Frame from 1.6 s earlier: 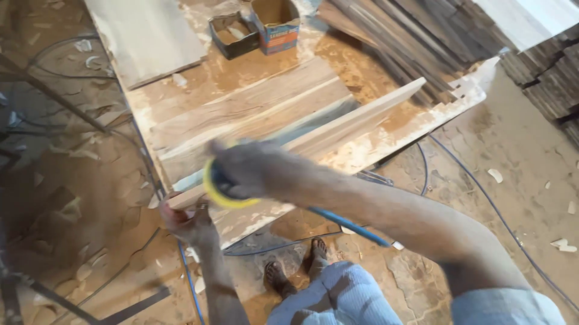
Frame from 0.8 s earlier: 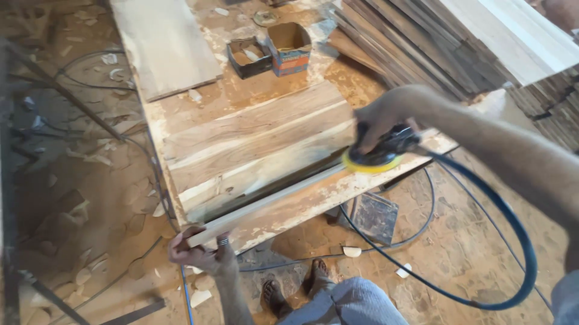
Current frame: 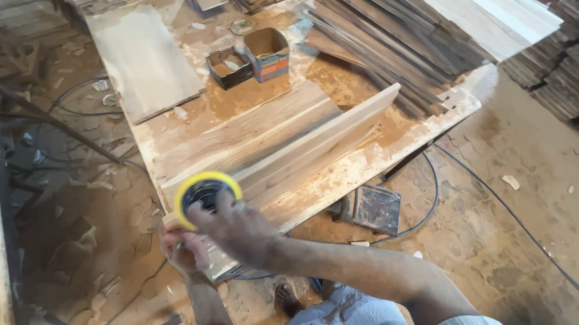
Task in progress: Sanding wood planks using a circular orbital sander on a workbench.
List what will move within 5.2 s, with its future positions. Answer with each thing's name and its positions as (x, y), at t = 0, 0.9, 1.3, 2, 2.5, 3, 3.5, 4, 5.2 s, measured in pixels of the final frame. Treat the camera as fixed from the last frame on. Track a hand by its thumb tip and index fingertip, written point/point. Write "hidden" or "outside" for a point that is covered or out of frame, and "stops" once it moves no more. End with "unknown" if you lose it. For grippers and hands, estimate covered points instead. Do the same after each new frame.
orbital sander with yellow pad: (208, 199) (428, 148) (417, 187) hidden hidden (381, 239) (352, 259) (311, 262) (258, 304)
pale wooden plank: (289, 161) (324, 154) (369, 98) outside outside stops
left hand: (171, 232)/(171, 222) (241, 204)/(225, 184) (319, 139)/(311, 123) outside (401, 21)/outside (251, 189)/(234, 176) (223, 225)/(195, 223) (222, 225)/(197, 224) (152, 296)/(163, 283)
right hand: (209, 222)/(200, 203) (425, 151)/(464, 131) (416, 188)/(443, 177) unknown

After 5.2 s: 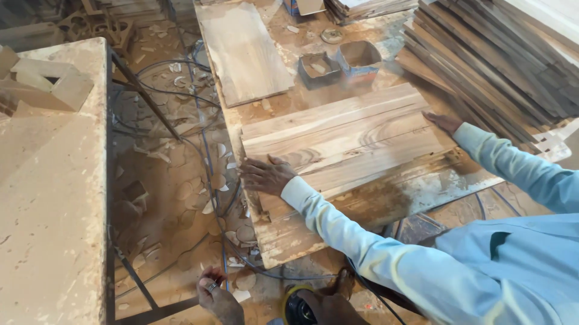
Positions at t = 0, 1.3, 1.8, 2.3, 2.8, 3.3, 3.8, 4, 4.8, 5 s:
orbital sander with yellow pad: (301, 308) (403, 88) (399, 85) (395, 87) (347, 97) (337, 101) (340, 118) (362, 113) (382, 94) (364, 94)
left hand: (202, 280)/(211, 270) (324, 147)/(306, 125) (325, 127)/(311, 106) (295, 138)/(280, 121) (278, 135)/(261, 120) (279, 133)/(262, 120) (278, 135)/(260, 122) (278, 140)/(261, 123) (281, 141)/(265, 127) (281, 141)/(265, 128)
right hand: (259, 189)/(244, 169) (399, 77)/(401, 76) (394, 76)/(396, 75) (391, 74)/(392, 75) (338, 85)/(339, 84) (329, 90)/(331, 91) (332, 106)/(333, 104) (355, 103)/(357, 99) (377, 82)/(379, 81) (359, 81)/(361, 80)

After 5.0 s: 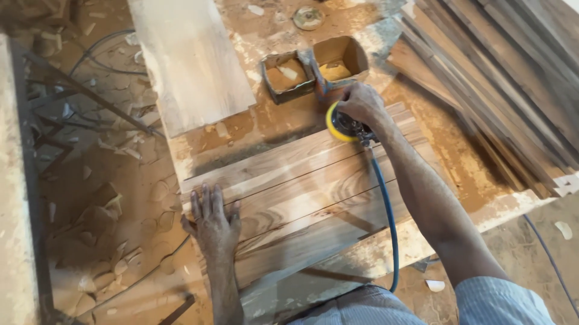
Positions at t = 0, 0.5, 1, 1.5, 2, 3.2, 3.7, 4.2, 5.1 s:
orbital sander with yellow pad: (347, 121) (283, 140) (192, 176) (268, 153) (397, 121) (253, 238) (286, 308) outside outside
left hand: (238, 203)/(216, 187) (222, 219)/(189, 208) (215, 248)/(196, 240) (221, 210)/(188, 196) (274, 153)/(256, 144) (227, 266)/(206, 250) (246, 309)/(236, 298) outside outside
right hand: (340, 104)/(343, 101) (272, 125)/(275, 121) (170, 166)/(175, 163) (256, 141)/(258, 136) (394, 104)/(398, 101) (247, 250)/(247, 220) (291, 322)/(309, 283) outside outside

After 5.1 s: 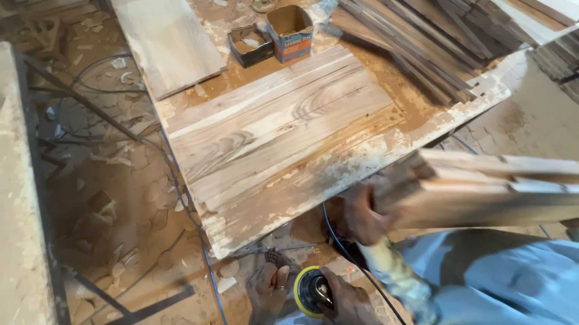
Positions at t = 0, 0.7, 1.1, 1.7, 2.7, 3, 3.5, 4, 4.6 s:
orbital sander with yellow pad: (315, 292) (314, 307) (316, 297) (365, 114) (338, 40) (340, 58) (349, 42) (343, 51) (324, 55)
left hand: (287, 266)/(274, 280) (257, 283)/(260, 286) (255, 270)/(254, 271) (245, 160)/(229, 148) (314, 48)/(305, 29) (364, 13)/(364, 19) outside/(367, 5) outside/(359, 9) (332, 3)/(337, 13)
right hand: (324, 308)/(325, 266) (450, 53)/(429, 54) (338, 235)/(337, 214) (365, 123)/(374, 97) (333, 25)/(334, 22) (328, 28)/(327, 21) (343, 35)/(342, 22) (338, 46)/(339, 39) (317, 51)/(314, 39)

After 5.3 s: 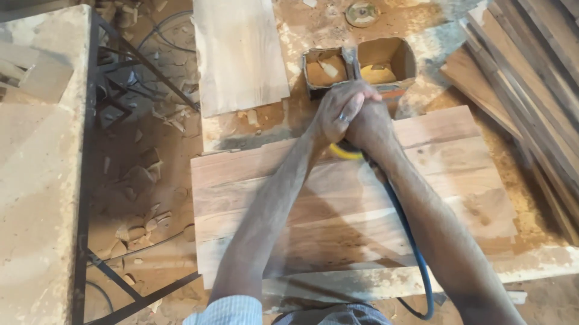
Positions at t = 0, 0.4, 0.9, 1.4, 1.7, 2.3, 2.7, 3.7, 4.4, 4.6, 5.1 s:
orbital sander with yellow pad: (347, 145) (327, 147) (294, 152) (237, 160) (212, 163) (211, 168) (272, 157) (254, 163) (230, 179) (276, 165) (404, 125)
left hand: (361, 92)/(372, 96) (331, 98)/(346, 98) (288, 107)/(304, 106) (212, 117)/(232, 111) (176, 123)/(196, 117) (173, 133)/(196, 124) (250, 113)/(270, 109) (230, 112)/(241, 112) (199, 138)/(210, 134) (263, 121)/(271, 116) (436, 70)/(437, 71)
right hand: (343, 117)/(343, 109) (319, 113)/(318, 102) (284, 120)/(282, 104) (230, 128)/(229, 118) (207, 132)/(208, 125) (200, 146)/(200, 140) (253, 130)/(254, 125) (236, 144)/(226, 135) (210, 169)/(204, 161) (253, 153)/(242, 143) (377, 114)/(374, 105)

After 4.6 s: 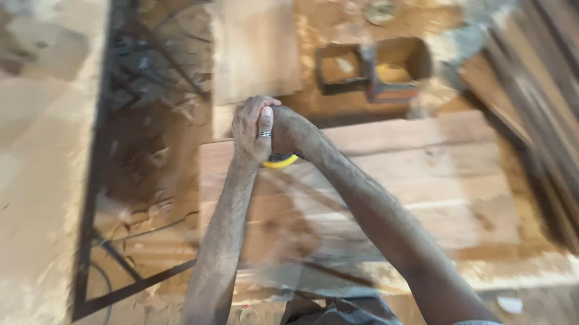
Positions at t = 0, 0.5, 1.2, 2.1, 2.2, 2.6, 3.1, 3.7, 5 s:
orbital sander with yellow pad: (280, 155) (410, 122) (418, 131) (416, 127) (417, 139) (434, 134) (486, 171) (427, 150) (358, 141)
left hand: (270, 108)/(278, 105) (445, 66)/(445, 68) (452, 83)/(456, 79) (445, 86)/(451, 85) (448, 95)/(453, 94) (464, 88)/(471, 85) (535, 134)/(539, 129) (468, 141)/(475, 133) (365, 104)/(380, 101)
right hand: (257, 144)/(247, 133) (383, 111)/(380, 102) (400, 108)/(395, 98) (400, 107)/(404, 97) (405, 114)/(407, 104) (424, 110)/(427, 100) (472, 146)/(480, 130) (410, 125)/(411, 110) (352, 123)/(354, 108)

